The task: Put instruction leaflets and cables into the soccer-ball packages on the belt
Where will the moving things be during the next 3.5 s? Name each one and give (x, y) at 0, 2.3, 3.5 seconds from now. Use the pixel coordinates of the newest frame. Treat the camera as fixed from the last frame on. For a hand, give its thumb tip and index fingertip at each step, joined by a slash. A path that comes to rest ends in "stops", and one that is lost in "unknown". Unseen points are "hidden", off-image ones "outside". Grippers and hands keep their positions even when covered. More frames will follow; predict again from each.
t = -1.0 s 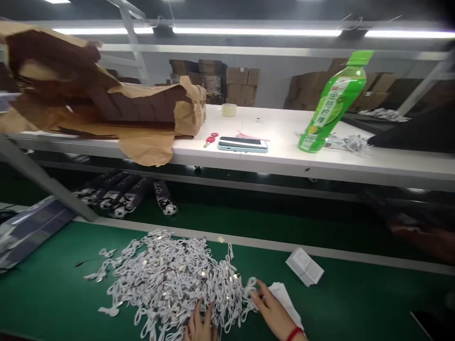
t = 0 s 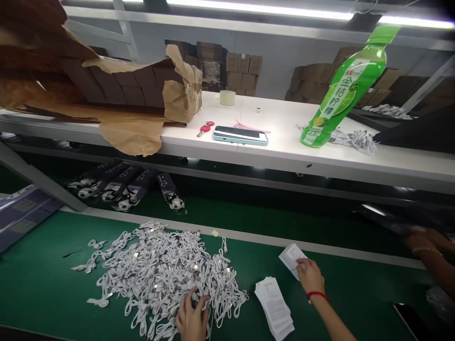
handful of white instruction leaflets: hidden (292, 298) (278, 292)
left hand: (202, 305)/(207, 296) (206, 283)/(206, 285) (220, 270)/(221, 265)
right hand: (299, 266)/(296, 264) (294, 296)/(296, 297) (281, 291)/(280, 290)

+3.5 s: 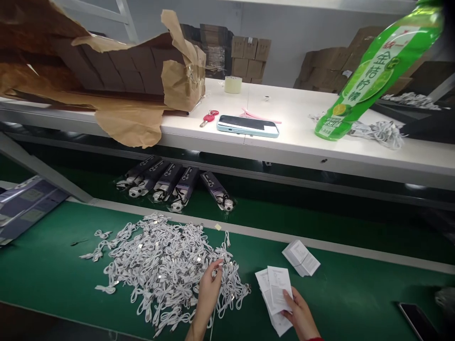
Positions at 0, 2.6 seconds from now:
handful of white instruction leaflets: (280, 288) (264, 211)
left hand: (222, 265)/(223, 260) (210, 209)/(213, 205)
right hand: (284, 287)/(283, 285) (268, 205)/(268, 208)

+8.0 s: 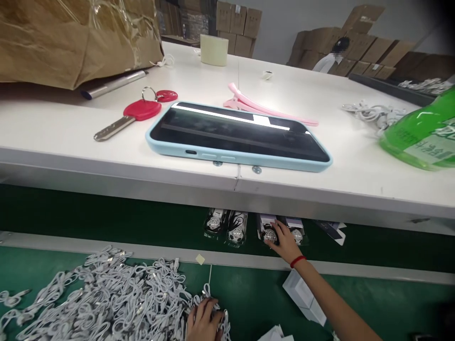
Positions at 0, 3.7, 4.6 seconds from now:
small stack of folded white leaflets: (304, 296) (304, 296) (306, 284)
right hand: (268, 240)/(269, 224) (303, 325)/(300, 295) (328, 283)/(323, 293)

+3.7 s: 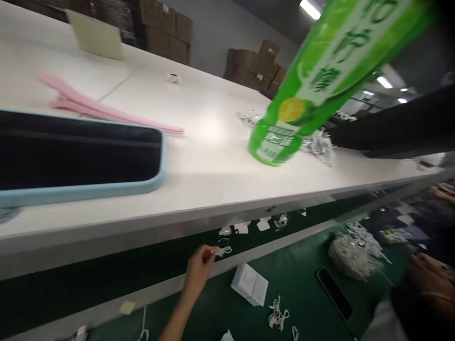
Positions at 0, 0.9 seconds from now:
left hand: (217, 252)/(216, 253) (241, 278)/(241, 273)
right hand: (251, 325)/(246, 294) (258, 277)/(257, 287)

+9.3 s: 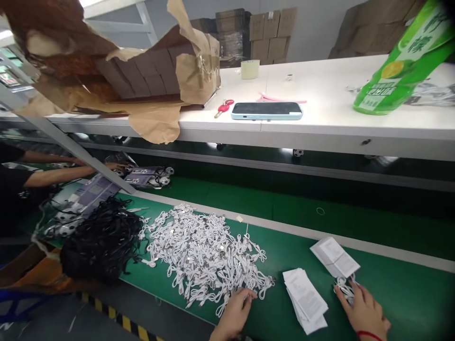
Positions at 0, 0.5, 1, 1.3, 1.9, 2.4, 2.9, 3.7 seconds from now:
small bunch of white cables: (345, 289) (344, 302) (306, 277) hidden hidden hidden hidden hidden
left hand: (252, 296)/(258, 300) (251, 289)/(256, 293) (249, 285)/(253, 285) (247, 284)/(251, 283) (244, 282)/(249, 282) (229, 285)/(228, 276) (227, 283)/(225, 272) (233, 285)/(239, 275)
right hand: (338, 290)/(348, 281) (340, 299)/(342, 299) (303, 267)/(305, 265) (308, 284)/(305, 275) (348, 330)/(348, 329) (268, 271)/(269, 264) (269, 271)/(264, 264) (298, 299)/(308, 279)

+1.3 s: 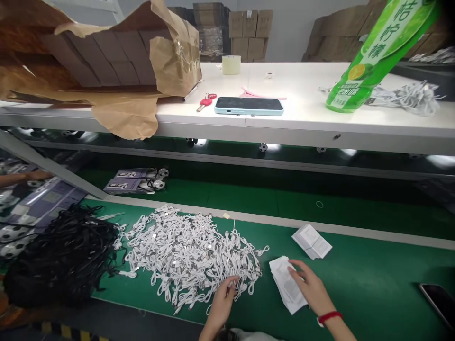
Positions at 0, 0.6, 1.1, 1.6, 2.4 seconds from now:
left hand: (236, 281)/(240, 279) (233, 280)/(237, 278) (218, 285)/(217, 276) (216, 283)/(213, 272) (222, 284)/(227, 273)
right hand: (292, 271)/(289, 263) (325, 305)/(325, 304) (255, 265)/(256, 258) (257, 264)/(251, 258) (283, 286)/(291, 266)

